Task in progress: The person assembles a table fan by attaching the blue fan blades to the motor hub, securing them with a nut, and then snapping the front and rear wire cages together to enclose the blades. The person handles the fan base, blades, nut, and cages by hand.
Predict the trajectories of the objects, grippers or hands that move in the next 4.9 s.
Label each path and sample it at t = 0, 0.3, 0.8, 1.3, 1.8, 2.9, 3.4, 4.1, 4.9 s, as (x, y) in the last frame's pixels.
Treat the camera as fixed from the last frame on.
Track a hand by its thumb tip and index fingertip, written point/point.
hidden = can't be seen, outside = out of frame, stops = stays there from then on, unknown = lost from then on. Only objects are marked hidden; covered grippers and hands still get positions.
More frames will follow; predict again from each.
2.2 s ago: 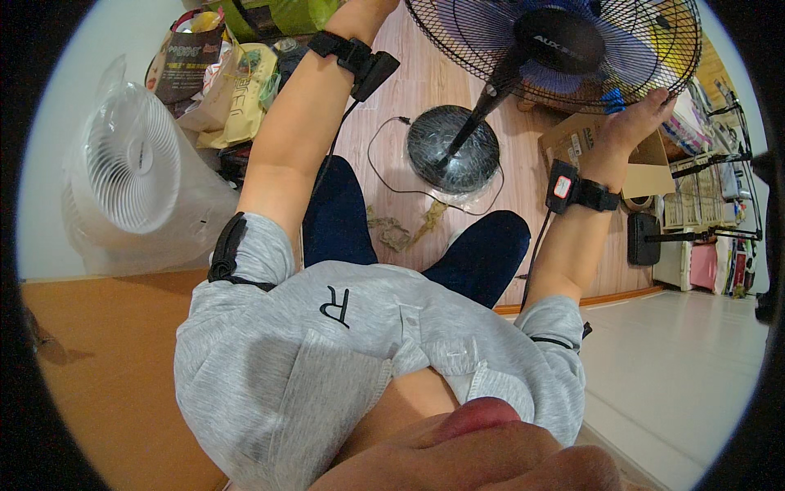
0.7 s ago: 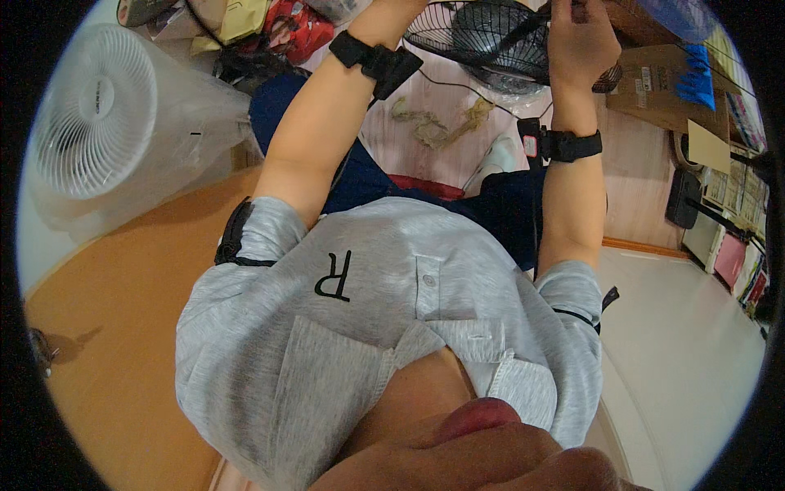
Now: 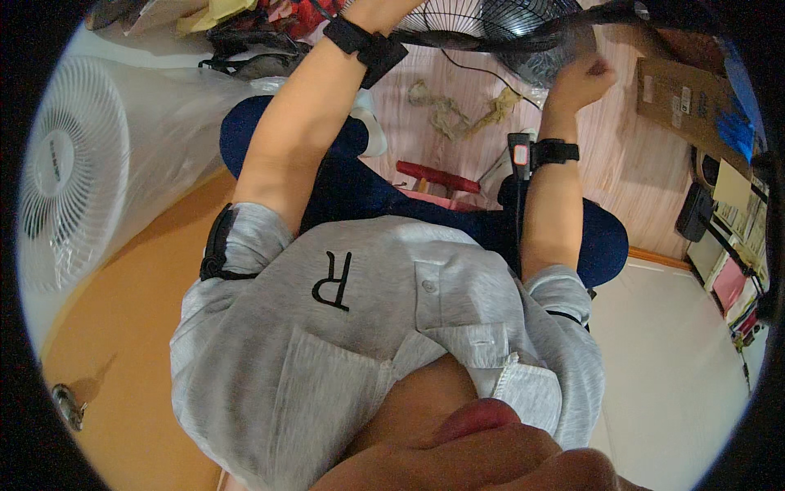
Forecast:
black wire front fan cage: (485, 22) outside (469, 6) (500, 41) (503, 38) (525, 90) (544, 110) (528, 60) (634, 58)
black plastic cage rim ring: (472, 42) (454, 21) (365, 17) (349, 48) (331, 28) (333, 69) (400, 48) (304, 71) outside
crumpled beige rag: (439, 113) (439, 113) (522, 76) (634, 107) (627, 128) (698, 134) (668, 98) (540, 83) (496, 85)
left hand: outside outside outside outside outside outside outside/(431, 27) outside outside
right hand: (586, 51)/(589, 54) (457, 105)/(463, 92) (520, 79)/(520, 82) (578, 69)/(591, 70) (568, 88)/(584, 84) (676, 132)/(682, 115) (677, 123)/(683, 103) (550, 71)/(557, 60) (732, 248)/(732, 184)

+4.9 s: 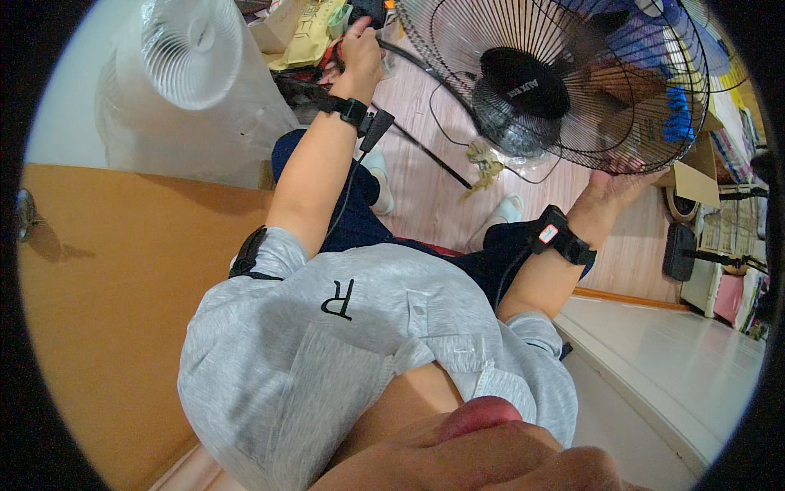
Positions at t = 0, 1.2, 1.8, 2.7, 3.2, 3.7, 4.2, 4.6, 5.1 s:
black wire front fan cage: (546, 76) (636, 73) (585, 42) (574, 52) (646, 104) (665, 119) (673, 133) (671, 130) (667, 138)
black plastic cage rim ring: (417, 64) (388, 108) (404, 24) (411, 42) (472, 18) (497, 1) (501, 3) (500, 11) (517, 32)
left hand: (371, 27)/(371, 17) outside outside outside outside outside outside outside outside
right hand: (669, 165)/(653, 132) (704, 221)/(676, 208) (694, 170)/(663, 165) (691, 163)/(661, 167) (699, 214)/(677, 219) (702, 219)/(696, 196) (706, 240)/(700, 218) (709, 237)/(702, 212) (713, 238)/(705, 216)

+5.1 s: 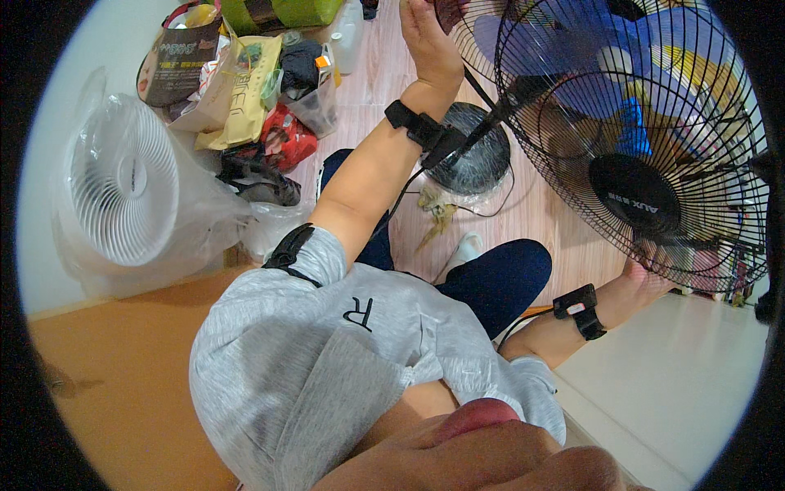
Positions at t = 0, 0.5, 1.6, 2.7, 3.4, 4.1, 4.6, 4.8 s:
black wire front fan cage: (635, 166) (659, 171) (608, 60) (587, 43) (591, 40) (598, 54) (602, 76) (598, 79)
black plastic cage rim ring: (481, 91) (491, 109) outside outside outside outside (489, 97) (486, 103)
left hand: (410, 0)/outside outside (418, 12)/outside (392, 7)/outside (394, 5)/outside (479, 17)/outside (457, 10)/outside outside
right hand: (688, 257)/(678, 235) (701, 245)/(694, 226) (692, 172)/(679, 144) (686, 146)/(678, 115) (687, 137)/(678, 112) (682, 129)/(678, 111) (689, 133)/(678, 113) (690, 130)/(684, 112)

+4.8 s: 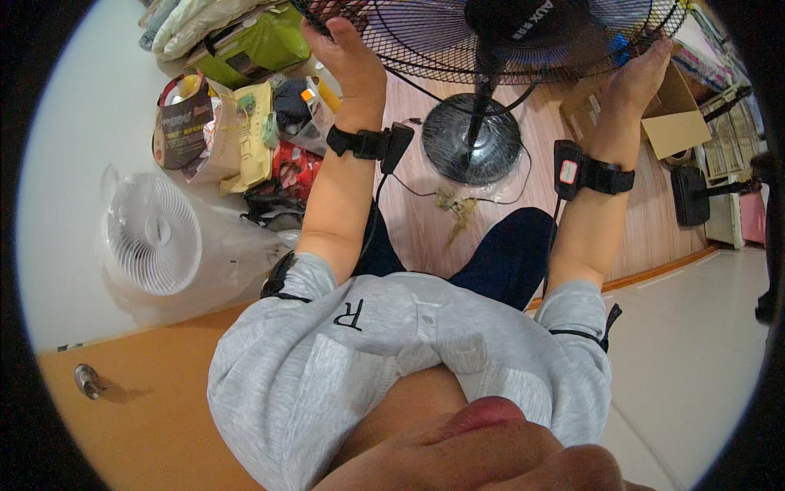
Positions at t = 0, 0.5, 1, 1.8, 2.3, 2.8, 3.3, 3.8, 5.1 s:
black wire front fan cage: (521, 22) (469, 32) (489, 35) (484, 31) (481, 30) (486, 31) (506, 25) (528, 29) (493, 26)
black plastic cage rim ring: (423, 93) (445, 101) (458, 104) (469, 77) (463, 75) (478, 75) (500, 78) (515, 79) (458, 80)
left hand: (315, 28)/(312, 10) (324, 29)/(300, 21) (306, 36)/(307, 20) (304, 28)/(322, 28) (308, 29)/(309, 15) (304, 30)/(297, 12) (308, 35)/(315, 30) (319, 34)/(327, 42) (301, 25)/(304, 22)
right hand: (664, 39)/(655, 24) (511, 110)/(495, 118) (531, 106)/(529, 100) (570, 54)/(565, 43) (582, 43)/(570, 27) (582, 44)/(569, 27) (588, 44)/(575, 31) (588, 47)/(576, 31) (609, 59)/(585, 29)

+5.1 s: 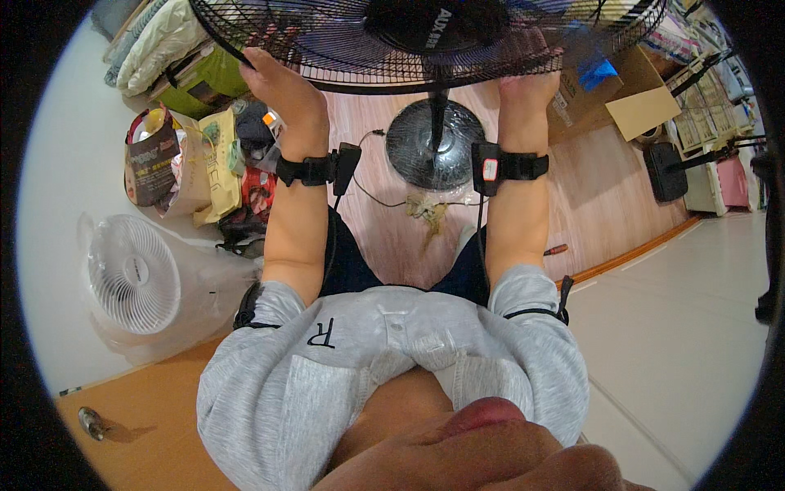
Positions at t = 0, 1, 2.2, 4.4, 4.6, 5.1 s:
black wire front fan cage: (435, 29) (468, 16) (446, 19) outside outside outside
black plastic cage rim ring: (405, 90) (404, 101) (401, 112) (388, 99) (398, 98) (428, 97)
left hand: (244, 55)/(251, 50) (274, 70)/(246, 54) (258, 83)/(251, 65) (273, 71)/(278, 64) (276, 65)/(272, 60) (276, 60)/(264, 36)
right hand: (562, 46)/(536, 19) (569, 38)/(550, 22) (594, 43)/(570, 21) (588, 37)/(570, 19) (590, 41)/(569, 21) (594, 45)/(566, 23)

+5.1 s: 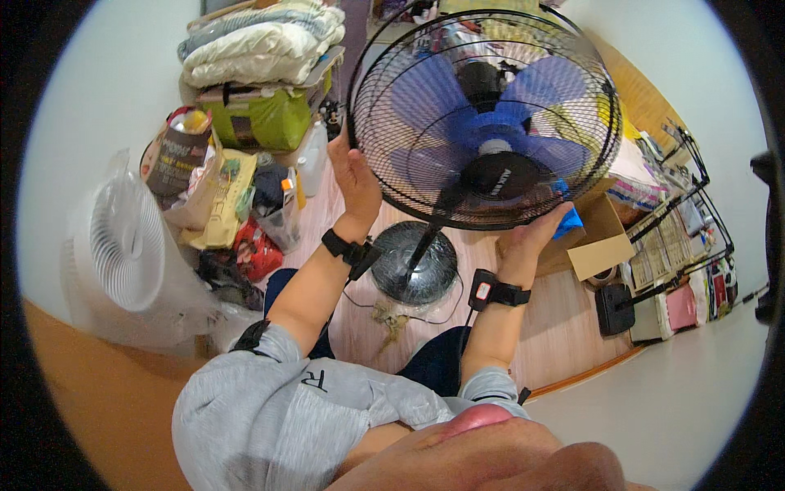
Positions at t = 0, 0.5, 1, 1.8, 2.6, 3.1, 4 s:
black wire front fan cage: (493, 145) (499, 150) (516, 163) (486, 191) (477, 216) (460, 252) (462, 239)
black plastic cage rim ring: (442, 222) (455, 224) (450, 222) (434, 228) (455, 288) (439, 318) (420, 309)
left hand: (356, 148)/(347, 121) (357, 151)/(356, 129) (362, 159)/(355, 129) (366, 180)/(362, 144) (312, 206)/(327, 195) (260, 169)/(288, 183) (273, 170)/(297, 200)
right hand: (569, 203)/(553, 183) (566, 197)/(554, 180) (564, 201)/(554, 184) (560, 198)/(549, 185) (574, 256)/(568, 238) (568, 277)/(550, 250) (590, 264)/(558, 278)

